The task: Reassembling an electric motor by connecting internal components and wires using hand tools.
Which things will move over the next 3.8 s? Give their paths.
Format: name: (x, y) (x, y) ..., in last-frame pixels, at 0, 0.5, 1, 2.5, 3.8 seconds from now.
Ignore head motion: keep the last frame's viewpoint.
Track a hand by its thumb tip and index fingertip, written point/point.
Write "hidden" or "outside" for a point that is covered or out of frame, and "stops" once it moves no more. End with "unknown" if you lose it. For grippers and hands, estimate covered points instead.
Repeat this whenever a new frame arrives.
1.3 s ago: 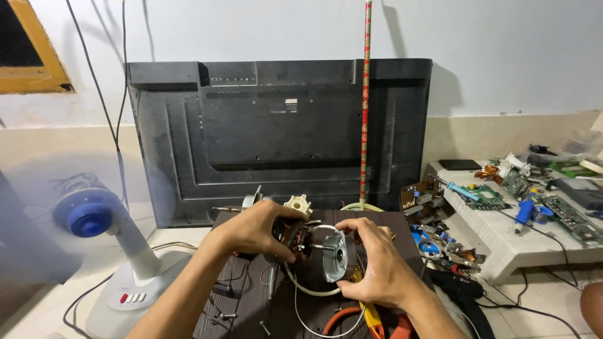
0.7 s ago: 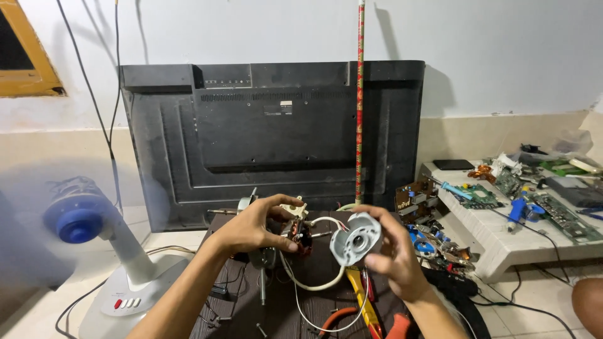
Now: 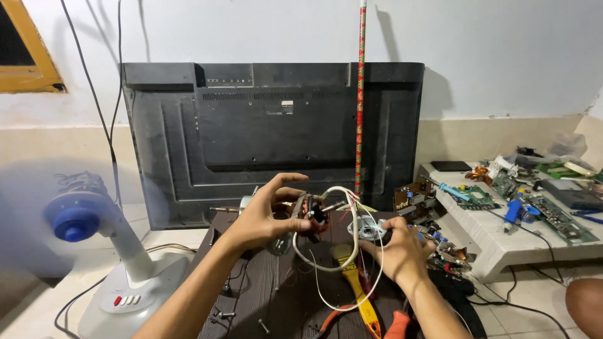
motor stator with copper windings and white wires: (308, 214) (309, 221) (315, 222) (303, 244) (311, 262)
left hand: (308, 230)/(306, 180) (314, 245)/(316, 205) (316, 239)/(317, 209) (307, 249)/(299, 216) (330, 274)/(295, 207)
right hand: (355, 242)/(385, 226) (380, 234)/(368, 217) (399, 225)/(383, 215) (350, 246)/(351, 231) (320, 292)/(320, 244)

